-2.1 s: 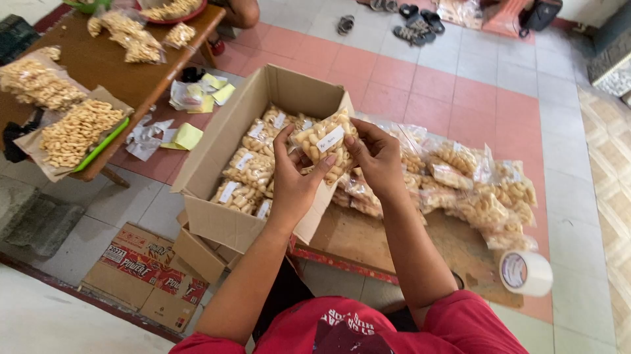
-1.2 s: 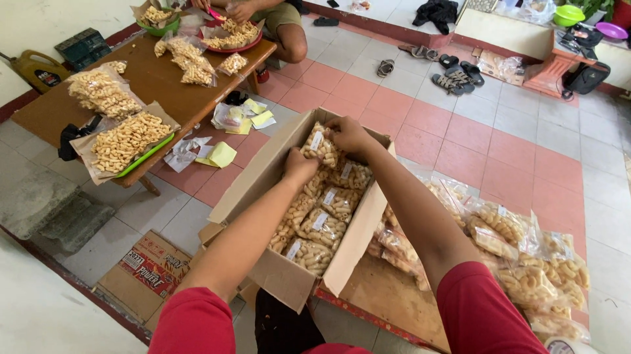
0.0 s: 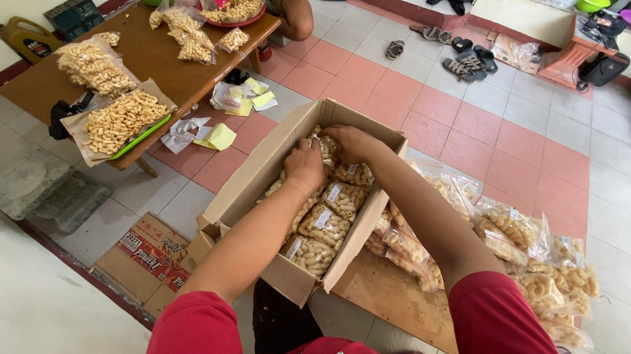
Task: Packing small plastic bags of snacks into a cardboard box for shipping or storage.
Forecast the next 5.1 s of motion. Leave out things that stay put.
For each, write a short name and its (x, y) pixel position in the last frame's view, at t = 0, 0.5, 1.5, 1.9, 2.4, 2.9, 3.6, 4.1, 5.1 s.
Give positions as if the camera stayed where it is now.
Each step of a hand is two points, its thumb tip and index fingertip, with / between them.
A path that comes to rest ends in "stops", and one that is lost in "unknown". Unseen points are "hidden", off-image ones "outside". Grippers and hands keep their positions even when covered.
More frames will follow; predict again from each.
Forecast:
labeled clear bag of snacks: hidden hidden (465, 300) (465, 300) (454, 289) (447, 300) (490, 313) (487, 313) (473, 308)
left hand: (325, 170)/(312, 142) (324, 172)/(313, 143) (490, 273)/(477, 241) (465, 311)/(457, 286) (448, 319)/(438, 297) (443, 313)/(421, 279) (471, 313)/(462, 288) (462, 292)/(464, 292) (470, 311)/(469, 306)
right hand: (337, 154)/(320, 137) (336, 162)/(323, 138) (520, 246)/(523, 236) (511, 293)/(514, 283) (460, 297)/(473, 289) (458, 302)/(467, 298) (480, 328)/(512, 317) (481, 333)/(498, 308) (452, 324)/(468, 313)

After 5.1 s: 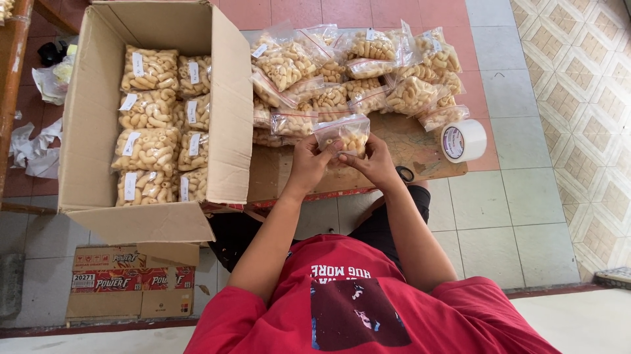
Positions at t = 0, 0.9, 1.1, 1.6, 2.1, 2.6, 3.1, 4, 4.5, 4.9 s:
labeled clear bag of snacks: (343, 137) (343, 153) (343, 151) (343, 144) (345, 137) (343, 145) (342, 147) (343, 140) (352, 135) (353, 136)
left hand: (341, 141)/(339, 137) (340, 144)/(338, 142) (339, 143)/(338, 146) (348, 145)/(340, 139) (352, 153)/(340, 132) (349, 146)/(345, 134) (346, 152)/(326, 117) (335, 135)/(315, 120) (351, 148)/(335, 119) (356, 145)/(336, 115)
right hand: (336, 161)/(345, 144) (349, 146)/(351, 153) (353, 141)/(354, 153) (357, 134)/(351, 139) (365, 124)/(362, 136) (337, 148)/(335, 135) (339, 146)/(338, 130) (339, 159)/(358, 111) (360, 138)/(378, 108) (365, 130)/(365, 125)

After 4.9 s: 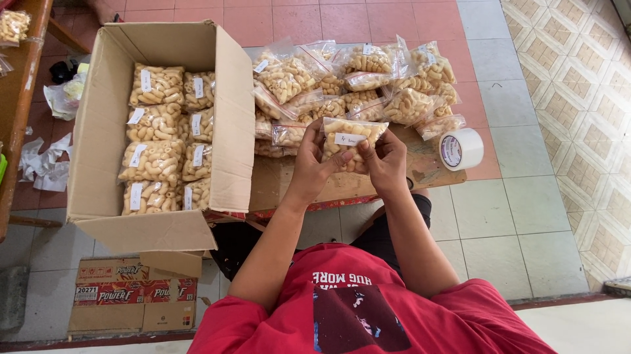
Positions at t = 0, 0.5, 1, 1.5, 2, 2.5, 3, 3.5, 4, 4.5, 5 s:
labeled clear bag of snacks: (350, 144) (347, 137) (344, 132) (345, 138) (346, 140) (345, 133) (343, 131) (341, 130) (343, 140) stops
right hand: (362, 138)/(362, 133) (358, 137)/(355, 133) (347, 147)/(349, 139) (359, 152)/(377, 98) (349, 143)/(355, 132) (351, 143)/(355, 135) (353, 147)/(355, 132) (351, 151)/(355, 119) (359, 153)/(378, 99) (349, 145)/(354, 137) (349, 153)/(358, 134)

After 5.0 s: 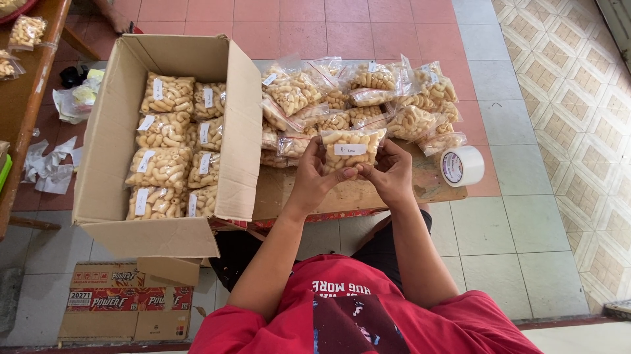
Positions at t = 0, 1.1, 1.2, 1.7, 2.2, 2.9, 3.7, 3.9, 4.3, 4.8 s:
left hand: (356, 170)/(340, 140) (345, 156)/(337, 143) (347, 159)/(337, 143) (344, 158)/(331, 135) (350, 166)/(332, 133) (348, 165)/(331, 135) (347, 161)/(338, 140) (348, 163)/(337, 141) (350, 161)/(339, 139) (356, 166)/(341, 136)
right hand: (354, 166)/(364, 148) (370, 144)/(362, 148) (371, 145)/(363, 147) (354, 157)/(356, 143) (352, 164)/(356, 144) (351, 167)/(358, 145) (361, 160)/(363, 132) (360, 153)/(361, 144) stops

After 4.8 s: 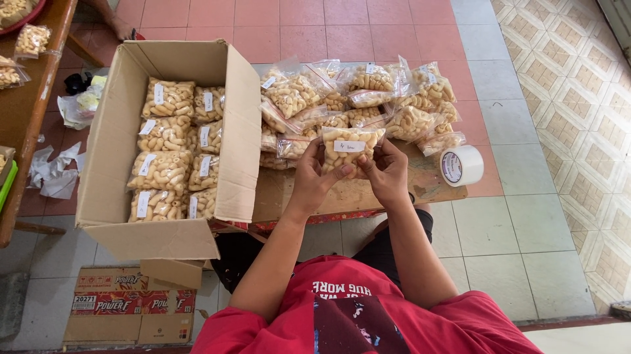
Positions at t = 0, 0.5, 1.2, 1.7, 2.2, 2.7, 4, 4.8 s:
labeled clear bag of snacks: (350, 150) (348, 149) (348, 154) (334, 148) (294, 132) (207, 150) (191, 205) (188, 209)
left hand: (353, 166)/(338, 136) (352, 163)/(337, 133) (343, 160)/(336, 141) (318, 154)/(319, 140) (279, 148)/(276, 127) (174, 160)/(158, 136) (148, 192)/(151, 190) (160, 206)/(164, 197)
right hand: (358, 156)/(359, 143) (352, 162)/(359, 144) (360, 156)/(361, 137) (348, 157)/(349, 141) (305, 131)/(302, 113) (216, 132)/(216, 123) (183, 196)/(184, 187) (185, 197)/(185, 196)

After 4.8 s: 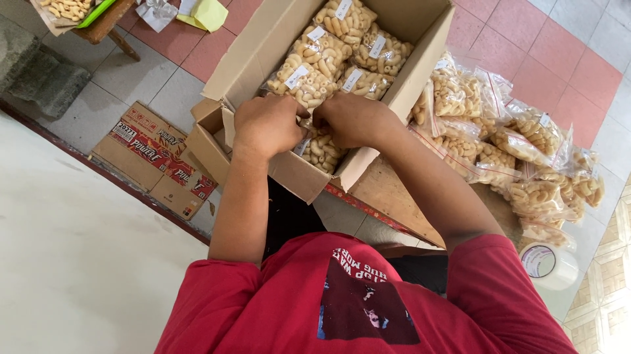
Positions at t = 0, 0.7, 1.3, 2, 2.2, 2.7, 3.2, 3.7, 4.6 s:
labeled clear bag of snacks: (317, 146) (317, 148) (318, 147) (338, 149) stops
labeled clear bag of snacks: (534, 198) (534, 198) (534, 198) (534, 198) (534, 198) (534, 198) (534, 198) (535, 201) (492, 201)
left hand: (304, 129)/(306, 121) (302, 130)/(303, 117) (303, 128)/(303, 113) (390, 119)/(396, 94) (451, 149)/(462, 123) (508, 199)/(515, 176) (551, 232)/(557, 213) (534, 219)/(540, 187) (491, 208)/(492, 190)
right hand: (326, 135)/(323, 132) (324, 143)/(318, 128) (322, 145)/(316, 123) (378, 143)/(379, 109) (443, 169)/(449, 132) (533, 196)/(541, 182) (583, 233)/(596, 226) (547, 220)/(584, 210) (498, 221)/(524, 211)

